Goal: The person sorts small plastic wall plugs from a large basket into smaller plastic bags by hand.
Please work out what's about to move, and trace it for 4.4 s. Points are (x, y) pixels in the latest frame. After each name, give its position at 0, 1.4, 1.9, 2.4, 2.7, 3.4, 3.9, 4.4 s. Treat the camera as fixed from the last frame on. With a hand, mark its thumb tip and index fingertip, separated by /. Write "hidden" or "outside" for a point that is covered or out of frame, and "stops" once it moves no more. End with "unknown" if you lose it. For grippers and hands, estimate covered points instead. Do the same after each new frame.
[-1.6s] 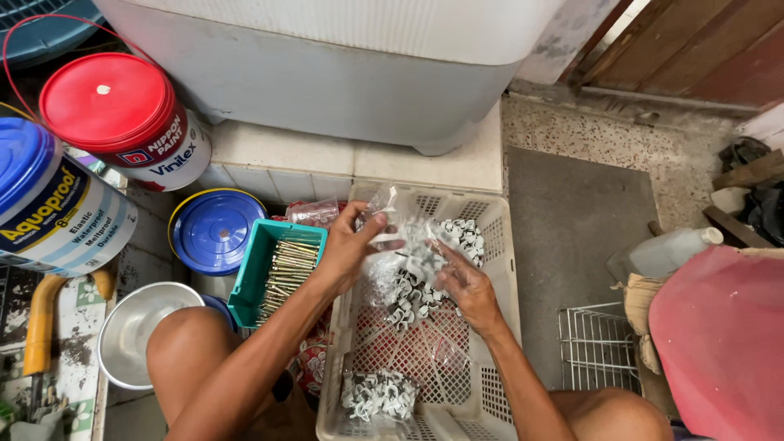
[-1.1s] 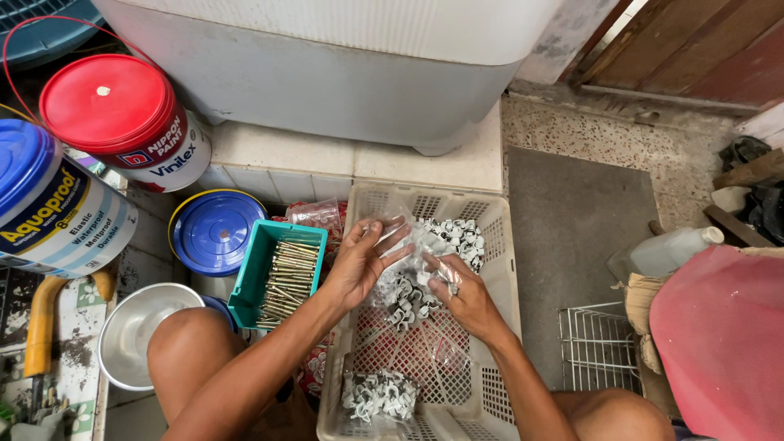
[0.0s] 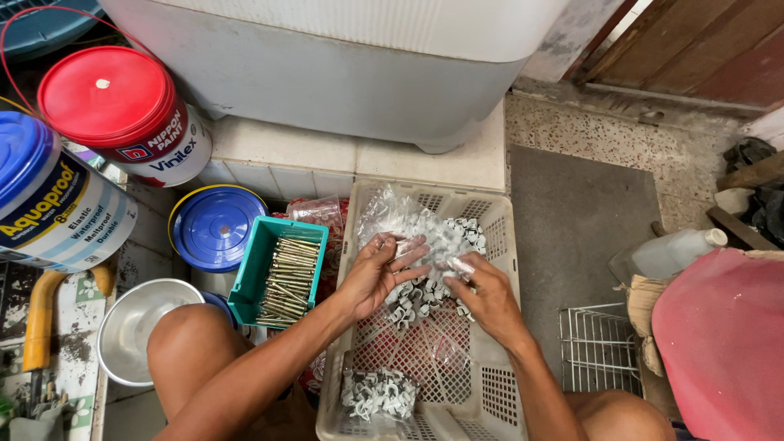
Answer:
clear plastic bag: (426, 255) (427, 252) (428, 249) (442, 245) (459, 247) (440, 221) (440, 224) (430, 224)
white plastic clip: (461, 265) (432, 259) (418, 255) (409, 251) (404, 248) (391, 240) stops
left hand: (393, 239)/(400, 239) (406, 249)/(413, 241) (405, 251)/(408, 242) (402, 243)/(412, 232) (410, 248)/(425, 235) (382, 219)/(393, 216) stops
right hand: (445, 281)/(442, 264) (449, 271)/(451, 265) (446, 276)/(441, 262) (493, 257)/(489, 249) (496, 276)/(500, 271) (436, 294)/(427, 271) (441, 310)/(437, 298) (444, 309)/(438, 300)

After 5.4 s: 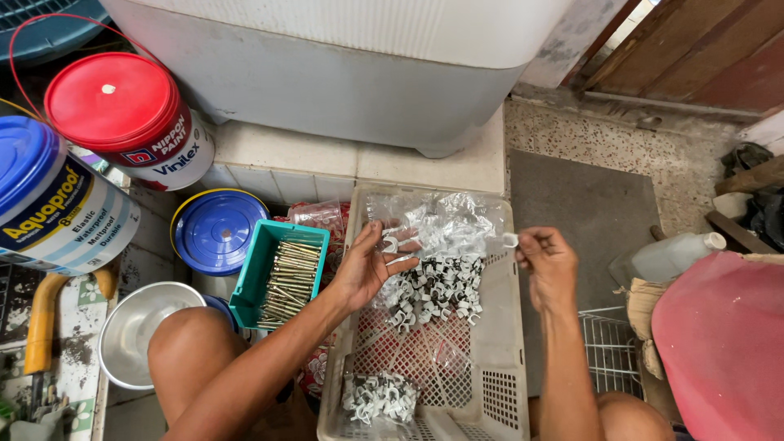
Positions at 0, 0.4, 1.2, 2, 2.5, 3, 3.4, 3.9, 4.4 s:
clear plastic bag: (441, 228) (449, 244) (449, 269) (440, 268) (448, 256) (433, 268) stops
left hand: (378, 222)/(389, 220) (393, 230)/(404, 233) (407, 257)/(427, 254) (414, 264)/(417, 265) (410, 253)/(413, 254) (419, 263)/(423, 260) (421, 264)/(432, 258) (410, 253)/(431, 256) (410, 255)/(426, 256)
right hand: (521, 235)/(526, 232) (519, 240)/(528, 231) (501, 262)/(496, 230) (502, 275)/(493, 238) (494, 270)/(485, 264) (452, 286)/(446, 270) (439, 289)/(437, 276) (439, 291)/(439, 281) (436, 289)/(434, 283)

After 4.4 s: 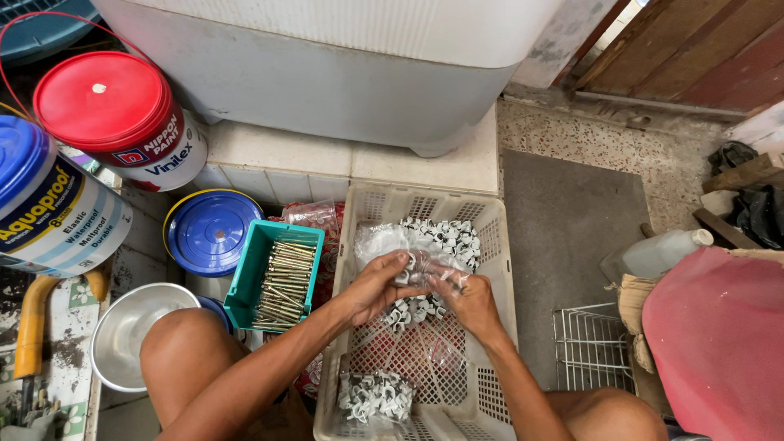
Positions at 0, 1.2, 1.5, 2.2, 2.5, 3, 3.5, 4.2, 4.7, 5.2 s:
clear plastic bag: (429, 269) (426, 239) (422, 232) (422, 235) (422, 235) (422, 237) (423, 238) (425, 241) (424, 243) (432, 268)
white plastic clip: hidden hidden hidden hidden hidden hidden (457, 285) (487, 254) (506, 251) (481, 269)
left hand: (405, 255)/(422, 255) (377, 226)/(386, 223) (366, 214)/(377, 214) (360, 214)/(382, 215) (359, 213)/(383, 215) (361, 215)/(383, 216) (362, 218)/(383, 218) (365, 218)/(385, 220) (370, 225)/(390, 228) (383, 257)/(394, 262)
right hand: (432, 288)/(429, 282) (506, 250)/(502, 237) (441, 318)/(438, 308) (435, 320)/(434, 318) (438, 320)/(438, 316) (436, 320)/(437, 316) (443, 289)/(441, 287) (491, 256)/(486, 242) (517, 249)/(523, 239) (484, 272)/(488, 257)

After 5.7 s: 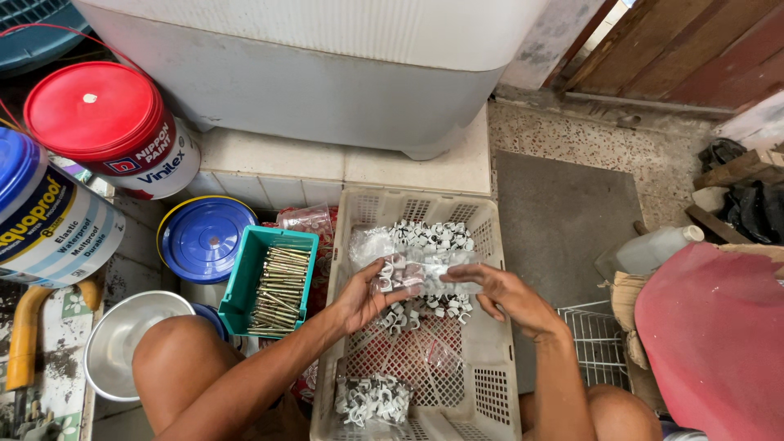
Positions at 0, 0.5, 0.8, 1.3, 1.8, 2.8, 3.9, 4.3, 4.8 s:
clear plastic bag: (425, 273) (425, 281) (425, 275) (423, 255) (425, 258) (422, 256) (422, 284) (429, 255) (411, 242)
left hand: (384, 261)/(401, 258) (402, 268)/(402, 268) (401, 267)/(393, 271) (388, 247)/(386, 249) (373, 236)/(397, 238) (365, 234)/(391, 239) (385, 267)/(404, 274) (394, 262)/(396, 256) (379, 245)/(385, 245)
right hand: (477, 276)/(450, 272) (460, 292)/(449, 293) (466, 283)/(457, 287) (500, 251)/(494, 251) (412, 323)/(408, 312) (491, 259)/(496, 250) (464, 284)/(456, 283) (505, 248)/(500, 246) (411, 338)/(409, 320)

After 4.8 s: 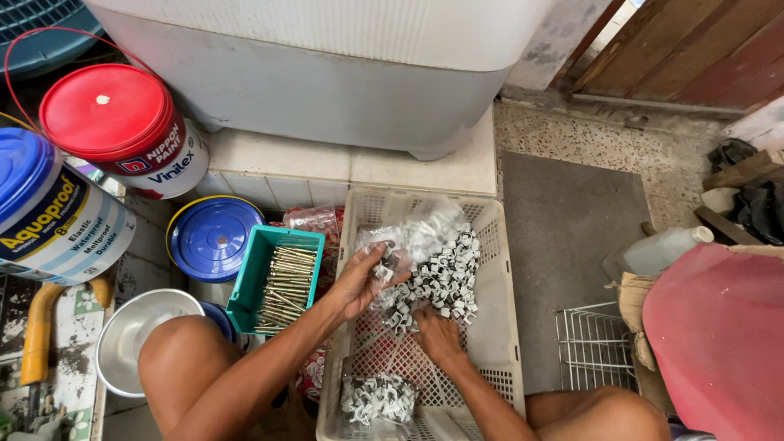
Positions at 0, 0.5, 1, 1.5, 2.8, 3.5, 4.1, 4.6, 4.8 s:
clear plastic bag: (416, 241) (427, 250) (425, 256) (425, 259) (429, 285) (427, 287) (419, 262) stops
left hand: (384, 245)/(390, 245) (396, 254)/(397, 249) (376, 235)/(396, 243) (375, 236)/(395, 246) (385, 256)/(410, 265) (396, 267)/(411, 272) (390, 254)/(395, 254) stops
right hand: (416, 338)/(414, 319) (413, 323)/(420, 313) (442, 286)/(443, 283) (496, 255)/(495, 251) (473, 280)/(450, 275) (468, 291)/(451, 269) (449, 309)/(445, 300) (441, 315)/(439, 306) (445, 299)/(436, 291)

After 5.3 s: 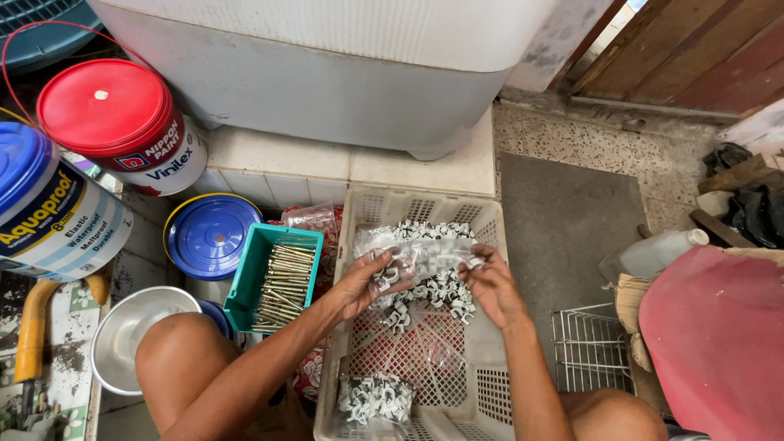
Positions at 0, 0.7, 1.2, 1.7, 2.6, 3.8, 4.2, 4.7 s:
white plastic clip: (473, 261) (506, 267) (489, 277) (503, 262) (484, 265) hidden hidden hidden
left hand: (389, 251)/(398, 251) (390, 251)/(409, 259) (376, 242)/(399, 249) (375, 242)/(400, 250) (379, 247)/(404, 258) (392, 253)/(398, 249) (375, 236)/(402, 243) (370, 238)/(398, 244)
right hand: (475, 271)/(478, 249) (486, 251)/(488, 254) (464, 266)/(461, 263) (508, 258)/(501, 251) (492, 258)/(497, 254) (450, 284)/(449, 278) (445, 313)/(439, 305) (433, 297)/(433, 291)

